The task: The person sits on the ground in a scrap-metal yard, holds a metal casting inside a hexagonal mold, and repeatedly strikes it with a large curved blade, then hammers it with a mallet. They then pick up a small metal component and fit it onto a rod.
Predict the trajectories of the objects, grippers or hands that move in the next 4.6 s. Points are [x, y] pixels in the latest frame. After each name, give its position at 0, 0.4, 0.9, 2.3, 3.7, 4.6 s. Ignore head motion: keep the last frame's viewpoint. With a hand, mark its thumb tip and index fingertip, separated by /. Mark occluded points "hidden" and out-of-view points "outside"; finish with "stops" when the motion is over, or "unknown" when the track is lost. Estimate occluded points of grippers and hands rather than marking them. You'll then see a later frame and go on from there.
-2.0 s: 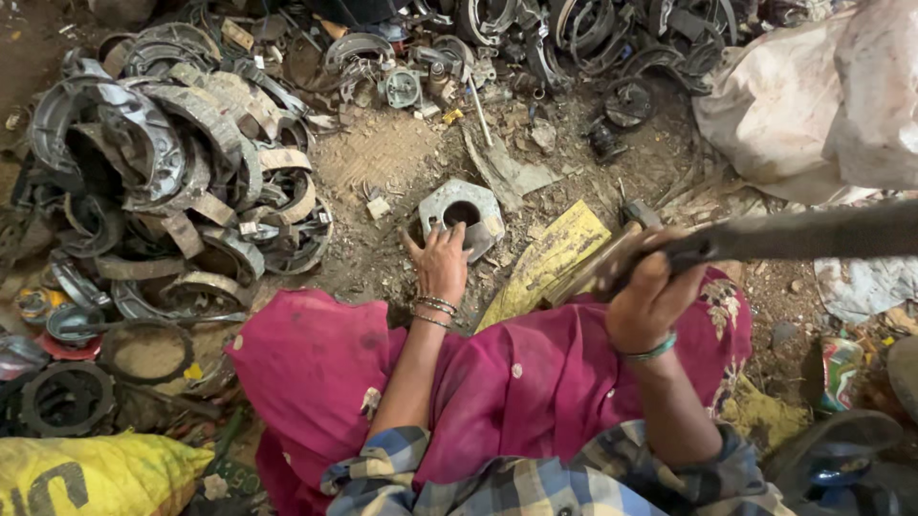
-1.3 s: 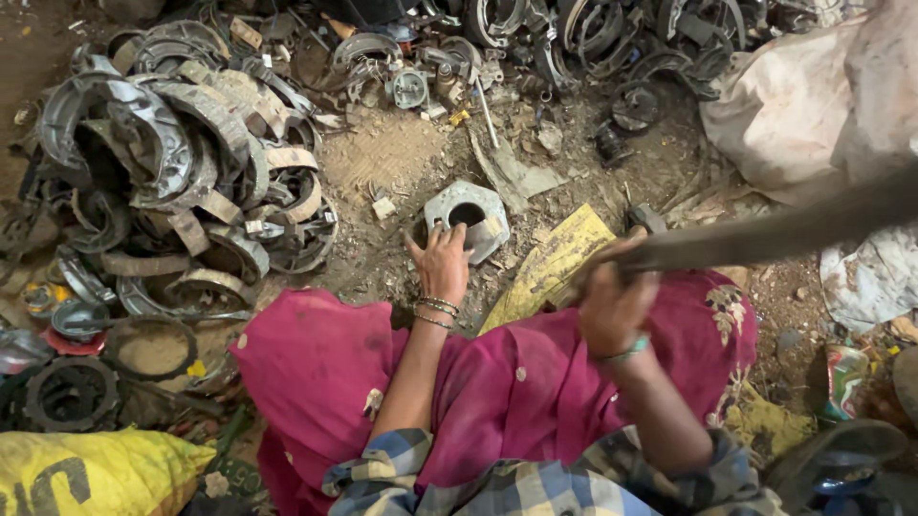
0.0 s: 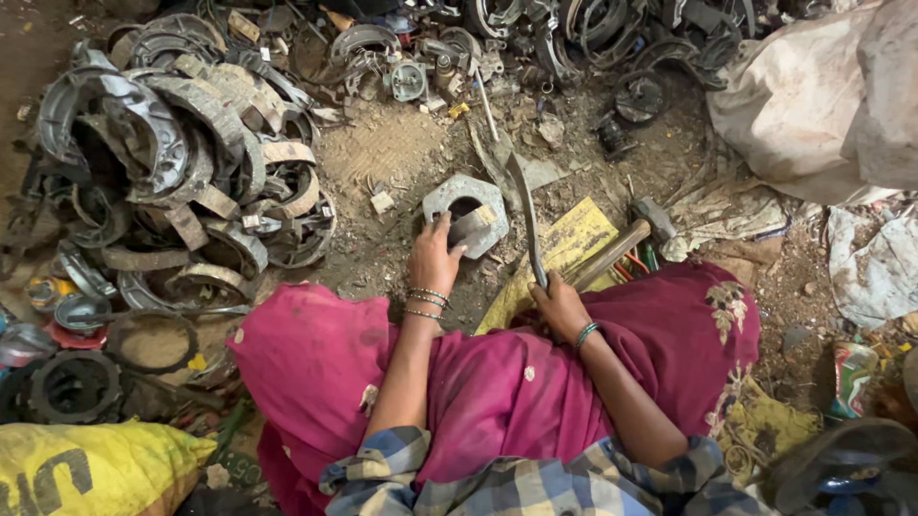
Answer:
large curved metal blade: [526, 218] [486, 215] [767, 166] [509, 231] [575, 165] [521, 211]
left hand: [463, 249]/[446, 213] [467, 240]/[458, 214] [473, 237]/[465, 212] [464, 233]/[469, 208] [472, 236]/[467, 212] [480, 253]/[458, 210]
right hand: [528, 279]/[542, 280] [519, 290]/[533, 279] [582, 270]/[587, 259] [540, 272]/[550, 275] [565, 266]/[579, 254] [528, 280]/[542, 278]

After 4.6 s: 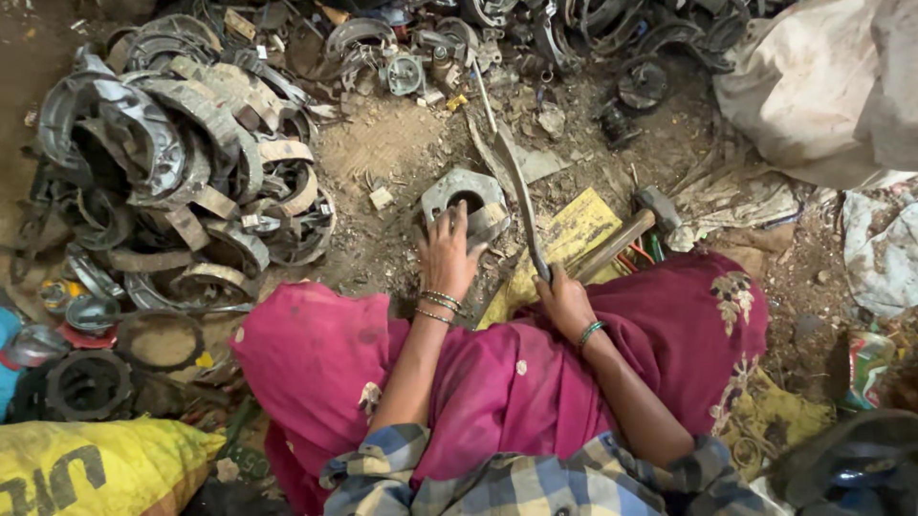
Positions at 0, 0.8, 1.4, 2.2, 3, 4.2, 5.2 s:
large curved metal blade: [524, 204] [519, 220] [523, 217] [520, 182] [525, 212] [519, 206] [544, 209]
small curved metal brake shoe: [483, 222] [462, 210] [478, 221] [479, 219] [473, 212] [479, 222] [485, 207]
left hand: [483, 246]/[460, 203] [460, 215]/[456, 192] [465, 212]/[458, 202] [470, 215]/[470, 213] [462, 210]/[465, 211] [478, 211]/[473, 209] [495, 233]/[489, 220]
right hand: [532, 273]/[547, 270] [527, 283]/[538, 283] [528, 279]/[541, 280] [536, 294]/[549, 277] [539, 296]/[552, 285] [541, 291]/[553, 276] [538, 280]/[541, 281]

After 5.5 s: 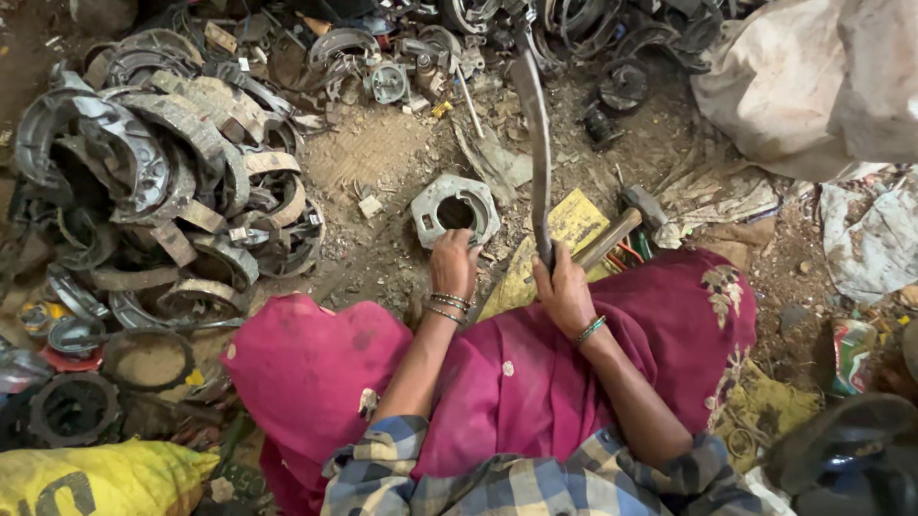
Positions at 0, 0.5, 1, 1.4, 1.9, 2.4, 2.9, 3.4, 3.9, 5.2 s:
large curved metal blade: [541, 161] [534, 168] [541, 170] [525, 176] [513, 179] [554, 172] [551, 163] [556, 160] [526, 170] [502, 206]
small curved metal brake shoe: [473, 215] [475, 217] [476, 218] [475, 217] [476, 216] [477, 217] [475, 218] [474, 219] [473, 219] [465, 232]
left hand: [480, 247]/[474, 235] [480, 250]/[476, 238] [479, 253]/[476, 242] [475, 252]/[472, 242] [472, 252]/[469, 229] [474, 252]/[472, 247] [463, 251]/[467, 245] [461, 248]/[470, 244] [463, 240]/[458, 244] [443, 204]/[451, 225]
right hand: [535, 259]/[548, 247] [528, 264]/[539, 255] [532, 266]/[544, 258] [530, 269]/[543, 253] [523, 269]/[537, 262] [533, 264]/[544, 255] [530, 262]/[542, 256] [529, 264]/[541, 258] [522, 266]/[534, 259] [507, 272]/[518, 269]

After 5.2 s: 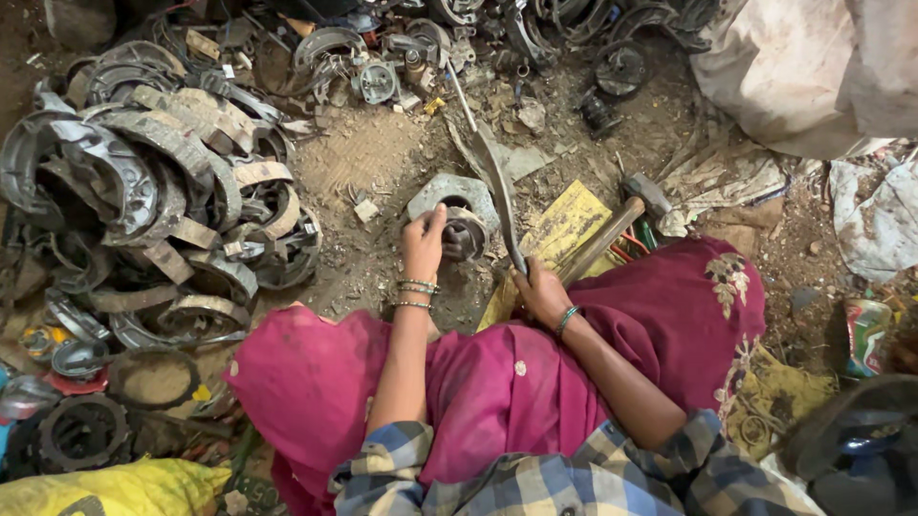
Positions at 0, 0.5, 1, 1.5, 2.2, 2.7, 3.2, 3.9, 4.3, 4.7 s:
small curved metal brake shoe: [465, 229] [466, 224] [459, 222] [468, 216] [464, 211] stops
left hand: [441, 202]/[450, 223] [472, 221]/[444, 182] [472, 253]/[450, 226] [477, 243]/[460, 233] [486, 241]/[473, 231] [493, 241]/[477, 235] [489, 240]/[477, 233] stops

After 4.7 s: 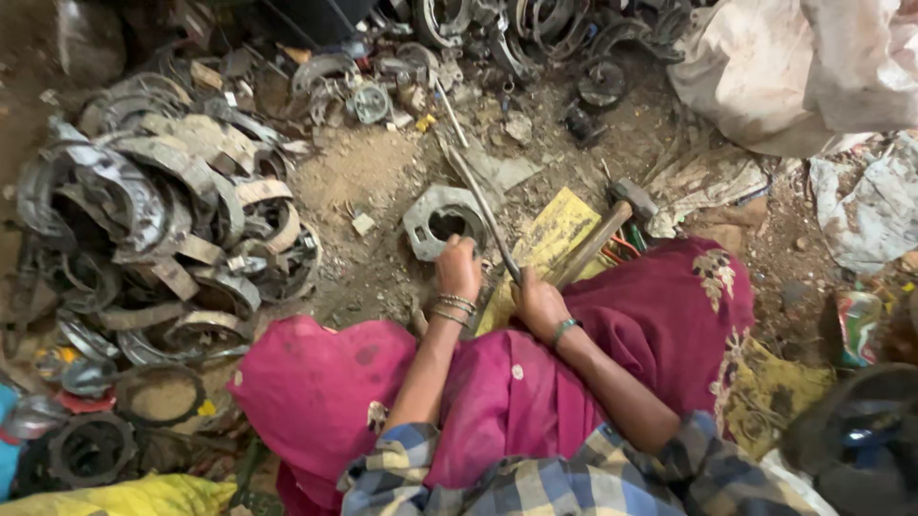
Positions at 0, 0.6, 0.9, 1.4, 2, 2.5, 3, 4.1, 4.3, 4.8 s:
large curved metal blade: [485, 209] [496, 184] [485, 207] [496, 196] [535, 183] [537, 184] [505, 189] [493, 206] [491, 215] [490, 217]
small curved metal brake shoe: [459, 221] [462, 222] [463, 221] [465, 221] [468, 223] [468, 224] [468, 224] [460, 224] [461, 225] [473, 239]
left hand: [481, 254]/[475, 244] [474, 261]/[470, 252] [468, 256]/[470, 251] [471, 260]/[465, 254] [472, 266]/[471, 254] [474, 268]/[469, 258] [473, 267]/[468, 258] [475, 264]/[467, 251] [475, 258]/[463, 247] [455, 245]/[457, 230]
right hand: [509, 281]/[521, 268] [516, 277]/[526, 262] [506, 277]/[521, 269] [512, 275]/[526, 262] [525, 269]/[536, 260] [524, 268]/[536, 261] [516, 277]/[528, 269] [509, 276]/[523, 271] stops

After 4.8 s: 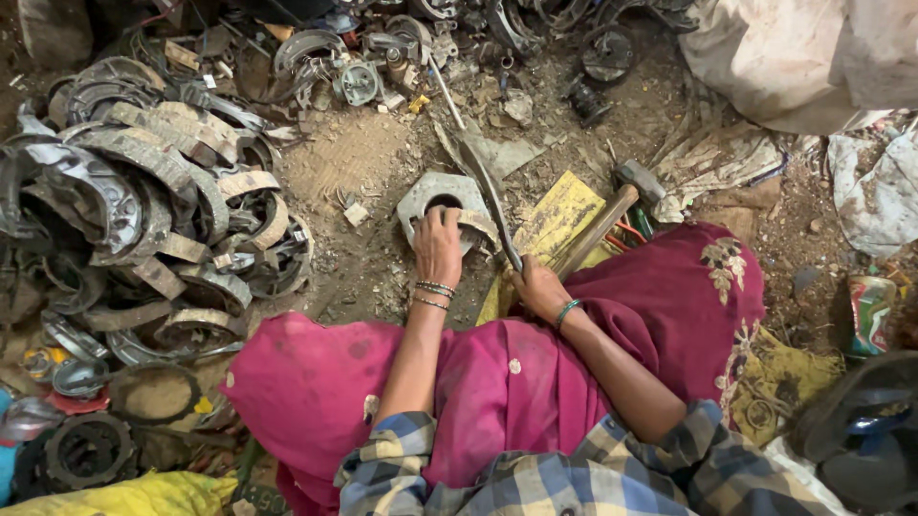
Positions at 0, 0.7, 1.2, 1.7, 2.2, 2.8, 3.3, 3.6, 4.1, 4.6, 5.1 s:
large curved metal blade: [489, 201] [487, 198] [489, 187] [500, 185] [481, 197] [480, 204] [728, 110] [525, 153] [483, 191] [570, 133] [807, 147]
small curved metal brake shoe: [472, 224] [453, 207] [456, 217] [460, 214] [458, 215] [459, 221] [465, 223] [463, 221] [466, 226] stops
left hand: [453, 229]/[455, 214] [438, 219]/[426, 201] [452, 234]/[436, 206] [446, 227]/[441, 204] [442, 224]/[439, 212] [442, 228]/[444, 218] [446, 232]/[444, 218] [439, 229]/[439, 211] [447, 231]/[451, 224] [448, 230]/[450, 212] [450, 231]/[451, 216]
right hand: [504, 266]/[520, 259] [497, 263]/[515, 255] [507, 261]/[517, 247] [516, 261]/[532, 251] [523, 265]/[529, 255] [526, 258]/[537, 256] [569, 230]/[575, 223] [534, 249]/[549, 237] [516, 267]/[528, 259] [545, 228]/[546, 243] [617, 223]/[619, 218]

